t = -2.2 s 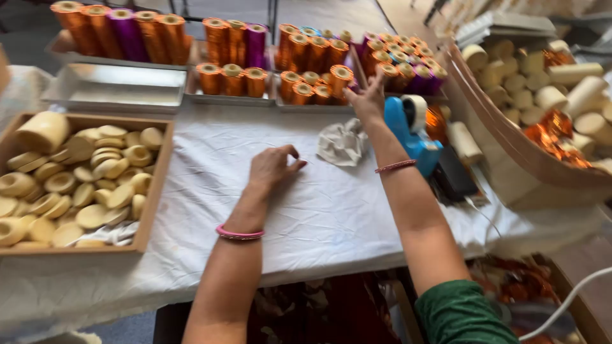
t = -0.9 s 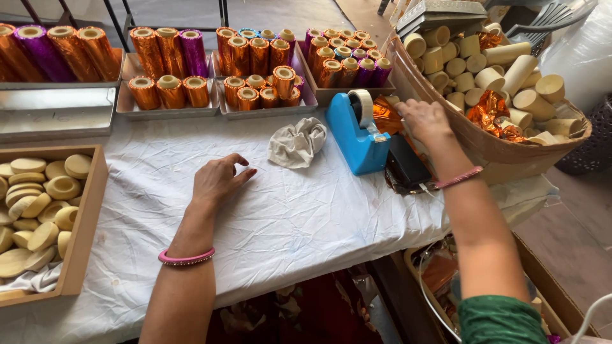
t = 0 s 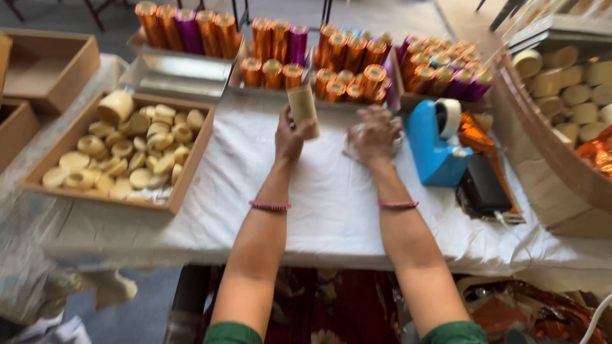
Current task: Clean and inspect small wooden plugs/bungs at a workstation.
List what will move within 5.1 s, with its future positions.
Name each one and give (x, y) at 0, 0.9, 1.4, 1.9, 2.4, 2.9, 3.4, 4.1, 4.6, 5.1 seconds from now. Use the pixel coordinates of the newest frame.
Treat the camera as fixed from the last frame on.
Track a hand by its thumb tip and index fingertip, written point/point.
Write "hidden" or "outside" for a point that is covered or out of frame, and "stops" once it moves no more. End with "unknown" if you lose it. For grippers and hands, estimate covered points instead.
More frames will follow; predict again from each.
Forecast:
plain wooden cylinder: (303, 112) (315, 121) (321, 125) (335, 140) (338, 140) (342, 143) (321, 132) (324, 124) (319, 115) (324, 146)
white wiping cloth: (371, 140) (325, 131) (345, 120) (350, 114) (344, 120) (372, 125) (330, 117) (340, 132) (335, 134) (333, 125)
left hand: (315, 121)/(298, 104) (318, 120)/(331, 121) (312, 115)/(318, 114) (342, 136)/(339, 127) (342, 150)/(334, 127) (346, 136)/(342, 133) (317, 140)/(319, 116) (325, 138)/(318, 110) (327, 124)/(312, 107) (328, 132)/(333, 129)
right hand: (352, 128)/(361, 112) (318, 129)/(323, 105) (339, 118)/(345, 101) (353, 112)/(345, 111) (344, 112)/(348, 111) (388, 111)/(380, 111) (329, 129)/(326, 113) (342, 116)/(336, 119) (336, 118)/(333, 106) (339, 120)/(339, 102)

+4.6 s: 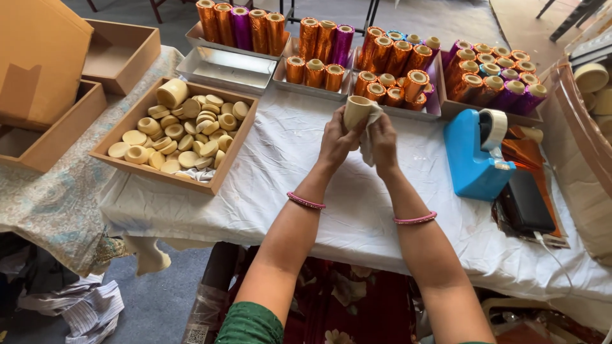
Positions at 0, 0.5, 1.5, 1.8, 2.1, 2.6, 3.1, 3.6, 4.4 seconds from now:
plain wooden cylinder: (357, 114) (359, 144) (356, 127) (358, 130) (361, 133) (349, 113) (330, 108) (355, 131) (337, 116)
white wiping cloth: (371, 134) (370, 125) (357, 118) (346, 113) (371, 115) (352, 119) (333, 125) (379, 123) (334, 130)
left hand: (363, 123)/(350, 105) (364, 131)/(369, 128) (347, 114)/(359, 114) (349, 117)/(359, 113) (366, 125)/(366, 113) (336, 109)/(352, 107) (314, 111)/(335, 107) (341, 117)/(359, 117) (324, 101)/(345, 108)
right hand: (373, 117)/(371, 105) (376, 120)/(378, 101) (345, 138)/(358, 104) (334, 152)/(346, 113) (362, 127)/(389, 93) (337, 147)/(347, 111) (321, 166)/(325, 124) (382, 126)/(382, 114) (338, 144)/(333, 127)

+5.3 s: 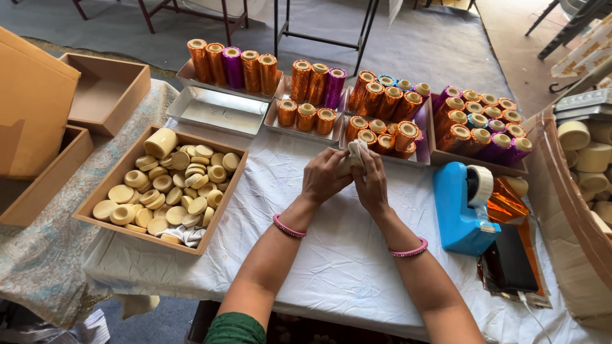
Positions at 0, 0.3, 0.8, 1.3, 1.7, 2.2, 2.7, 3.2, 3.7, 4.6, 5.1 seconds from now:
plain wooden cylinder: (344, 165) (337, 168) (348, 163) (325, 143) (329, 147) (334, 152) (342, 149) (335, 156) (340, 164) (333, 156) (347, 164)
white wiping cloth: (357, 153) (350, 163) (370, 159) (337, 159) (338, 155) (350, 158) (362, 149) (351, 156) (352, 152) (347, 151) (356, 162)
left hand: (355, 173)/(346, 151) (348, 177)/(343, 136) (348, 173)/(341, 142) (313, 140)/(317, 129) (329, 146)/(340, 139) (331, 150)/(324, 131) (344, 164)/(319, 131) (348, 166)/(335, 143) (344, 174)/(339, 151) (345, 168)/(332, 146) (350, 178)/(341, 147)
right hand: (353, 166)/(360, 147) (342, 167)/(349, 161) (363, 150)/(368, 154) (333, 176)/(334, 162) (329, 183)/(329, 162) (350, 168)/(353, 152) (357, 161)/(366, 144) (348, 166)/(351, 150) (352, 164)/(352, 150) (346, 165)/(350, 151) (367, 155)/(353, 153)

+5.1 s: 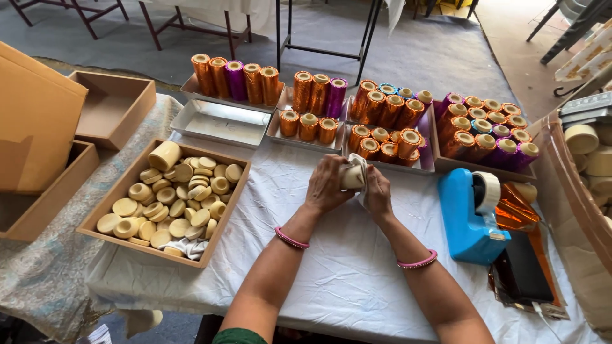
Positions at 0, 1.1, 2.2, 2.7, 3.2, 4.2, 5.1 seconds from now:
plain wooden cylinder: (351, 177) (333, 160) (333, 162) (338, 161) (333, 164) (339, 166) (348, 163)
white wiping cloth: (361, 174) (331, 178) (329, 188) (355, 187) (355, 180) (378, 165) (366, 174)
left hand: (355, 191)/(345, 160) (316, 152)/(342, 165) (326, 153)/(330, 151) (333, 160)/(320, 144) (328, 153)/(325, 154) (337, 159)/(320, 157) (351, 168)/(329, 151)
right hand: (371, 167)/(357, 165) (327, 203)/(322, 184) (336, 195)/(326, 187) (360, 175)/(359, 165) (352, 183)/(352, 173) (367, 170)/(379, 160) (362, 167)/(357, 161)

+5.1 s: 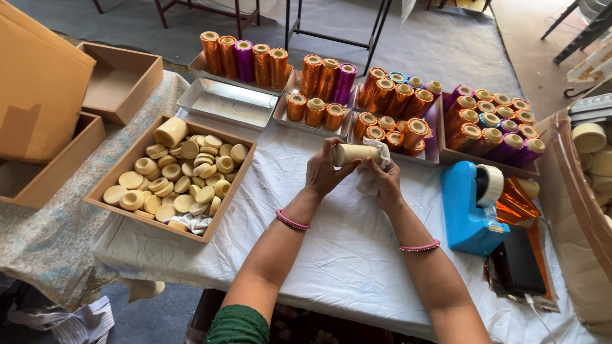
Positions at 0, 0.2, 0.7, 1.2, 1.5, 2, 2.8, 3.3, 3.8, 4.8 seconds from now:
plain wooden cylinder: (356, 155) (360, 155) (353, 147) (371, 156) (363, 167) (364, 182) (355, 185) (335, 145) (350, 159) (350, 183)
white wiping cloth: (373, 167) (376, 170) (385, 155) (362, 171) (379, 156) (381, 160) (378, 151) (338, 163) (370, 163) (371, 171)
left hand: (359, 160)/(338, 141) (361, 165)/(342, 144) (351, 150)/(339, 131) (358, 156)/(367, 164) (364, 163)/(368, 155) (366, 165)/(375, 161) (360, 162)/(369, 163) (320, 142)/(339, 144) (351, 155)/(339, 147) (332, 56)/(276, 27)
right hand: (370, 159)/(365, 154) (370, 160)/(373, 152) (378, 157)/(393, 146) (350, 173)/(374, 148) (381, 163)/(390, 143) (376, 164)/(382, 146) (363, 169)/(364, 149) (325, 200)/(327, 166) (356, 169)/(368, 150) (364, 164)/(367, 163)

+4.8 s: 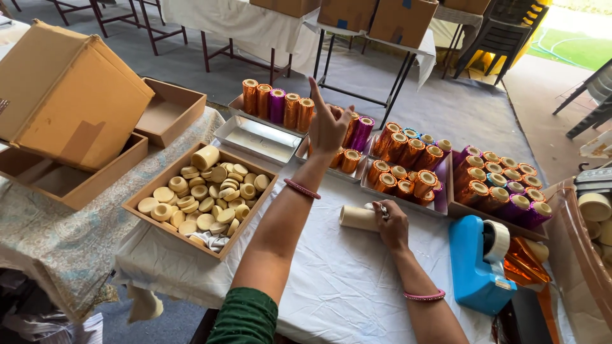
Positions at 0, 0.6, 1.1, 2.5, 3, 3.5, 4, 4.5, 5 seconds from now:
plain wooden cylinder: (360, 219) (348, 223) hidden hidden (360, 192) (362, 197) (359, 196) (360, 197) hidden
white wiping cloth: (381, 210) (364, 214) hidden (366, 203) (369, 209) (370, 210) (371, 213) (368, 213) (362, 213)
left hand: (352, 105)/(308, 79) (387, 179)/(394, 147) (390, 210)/(375, 184) (367, 204)/(366, 192) (364, 202)/(361, 180) (367, 204)/(364, 184) (363, 199)/(361, 184) (362, 198)/(363, 185) (362, 203)/(361, 185)
right hand: (374, 203)/(377, 202) (349, 235)/(355, 209) (360, 226)/(368, 199) (367, 214)/(366, 199) (364, 215)/(369, 198) (363, 213)/(369, 195) (365, 212)/(371, 195) (360, 215)/(367, 196) (356, 217)/(362, 196)

